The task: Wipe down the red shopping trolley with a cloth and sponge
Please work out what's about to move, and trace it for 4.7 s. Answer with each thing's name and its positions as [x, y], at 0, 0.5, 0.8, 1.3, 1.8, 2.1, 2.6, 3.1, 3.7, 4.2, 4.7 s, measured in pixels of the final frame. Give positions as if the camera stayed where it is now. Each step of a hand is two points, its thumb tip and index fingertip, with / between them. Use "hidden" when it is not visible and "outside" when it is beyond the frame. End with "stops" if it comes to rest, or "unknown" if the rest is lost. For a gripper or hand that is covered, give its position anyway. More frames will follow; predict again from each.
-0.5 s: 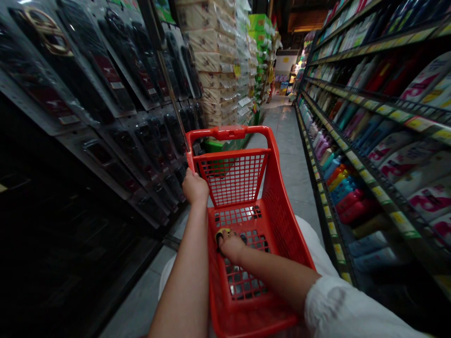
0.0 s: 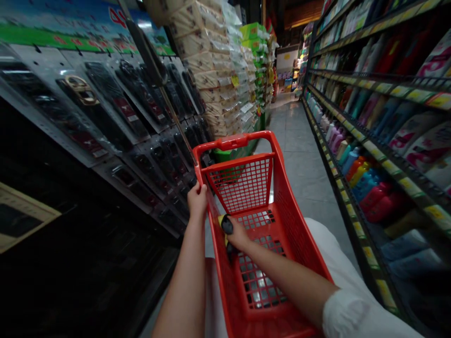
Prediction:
grey and yellow cleaning cloth: [227, 231] [215, 208] [213, 220] [215, 217] [212, 208] [224, 249] [229, 270] [232, 258] [225, 239] [222, 229] [224, 229]
left hand: [207, 184]/[206, 178] [201, 191]/[203, 187] [204, 196]/[204, 191] [205, 193]/[206, 188] [207, 195]/[205, 188] [205, 193]/[205, 187] [206, 192]/[205, 186] [205, 191]/[205, 187] [197, 184]/[205, 185] [206, 185]/[208, 185] [204, 185]/[206, 181]
right hand: [231, 235]/[227, 221] [210, 215]/[210, 202] [215, 227]/[203, 212] [219, 227]/[207, 214] [216, 216]/[205, 207] [228, 251]/[213, 247] [230, 269]/[218, 271] [235, 263]/[226, 255] unknown

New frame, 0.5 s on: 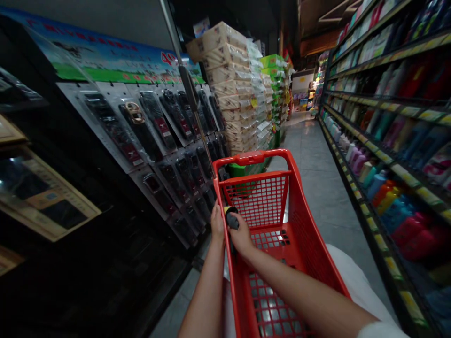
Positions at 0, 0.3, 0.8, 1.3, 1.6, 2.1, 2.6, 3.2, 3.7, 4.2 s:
grey and yellow cleaning cloth: [231, 221] [229, 233] [232, 231] [229, 220] [239, 266] [244, 289] [247, 277] [240, 256] [236, 244] [238, 244]
right hand: [226, 228]/[227, 214] [231, 241]/[221, 223] [234, 241]/[224, 227] [232, 229]/[222, 219] [243, 268]/[228, 262] [245, 289]/[233, 289] [250, 283]/[241, 272] unknown

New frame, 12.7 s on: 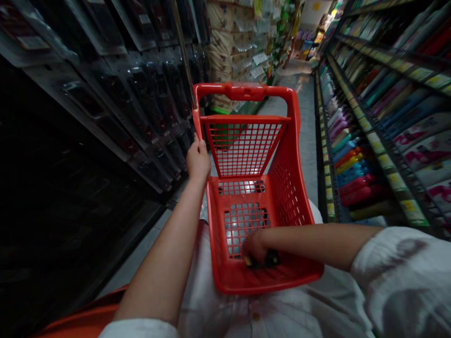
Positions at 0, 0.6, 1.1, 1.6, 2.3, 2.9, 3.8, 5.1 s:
red shopping trolley: [252, 186] [253, 187] [251, 185] [253, 190] [261, 179] [260, 175] [258, 180] [254, 176]
grey and yellow cleaning cloth: [270, 265] [286, 262] [256, 260] [238, 197] [242, 190] [228, 220] [226, 171] hidden
left hand: [202, 141]/[205, 134] [202, 140]/[202, 133] [204, 140]/[196, 133] [211, 177]/[200, 155] [220, 164]/[215, 142] [225, 157]/[218, 138] [219, 163]/[215, 142] [217, 156]/[214, 138]

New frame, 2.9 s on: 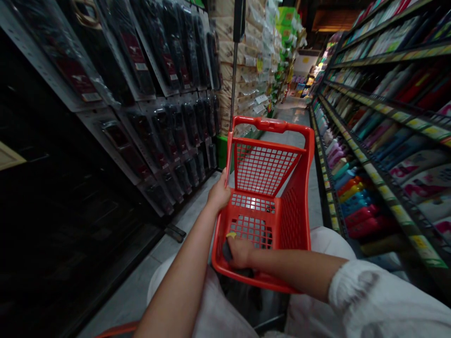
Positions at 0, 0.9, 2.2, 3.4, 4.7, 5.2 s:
red shopping trolley: [266, 204] [264, 209] [260, 205] [254, 202] [270, 209] [271, 210]
grey and yellow cleaning cloth: [233, 252] [232, 197] hidden [237, 285] hidden [289, 233]
left hand: [233, 185]/[227, 167] [227, 191]/[224, 171] [226, 184]/[223, 167] [220, 183]/[220, 165] [235, 203]/[226, 178] [234, 203]/[226, 178]
right hand: [233, 260]/[230, 242] [236, 203]/[232, 195] unknown

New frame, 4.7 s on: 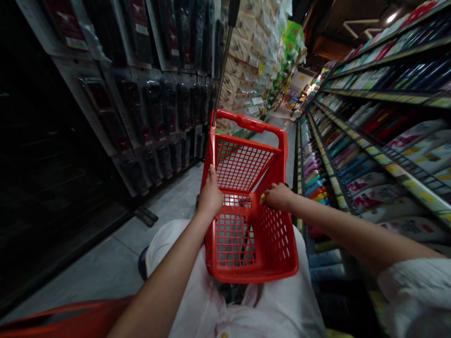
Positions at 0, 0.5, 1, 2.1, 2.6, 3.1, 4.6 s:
grey and yellow cleaning cloth: hidden [260, 224] [256, 200] [252, 188] [249, 209] [247, 235] [260, 195]
left hand: [216, 190]/[211, 165] [215, 189]/[211, 165] [213, 192]/[210, 165] [221, 178]/[221, 163] [221, 179]/[219, 164] stops

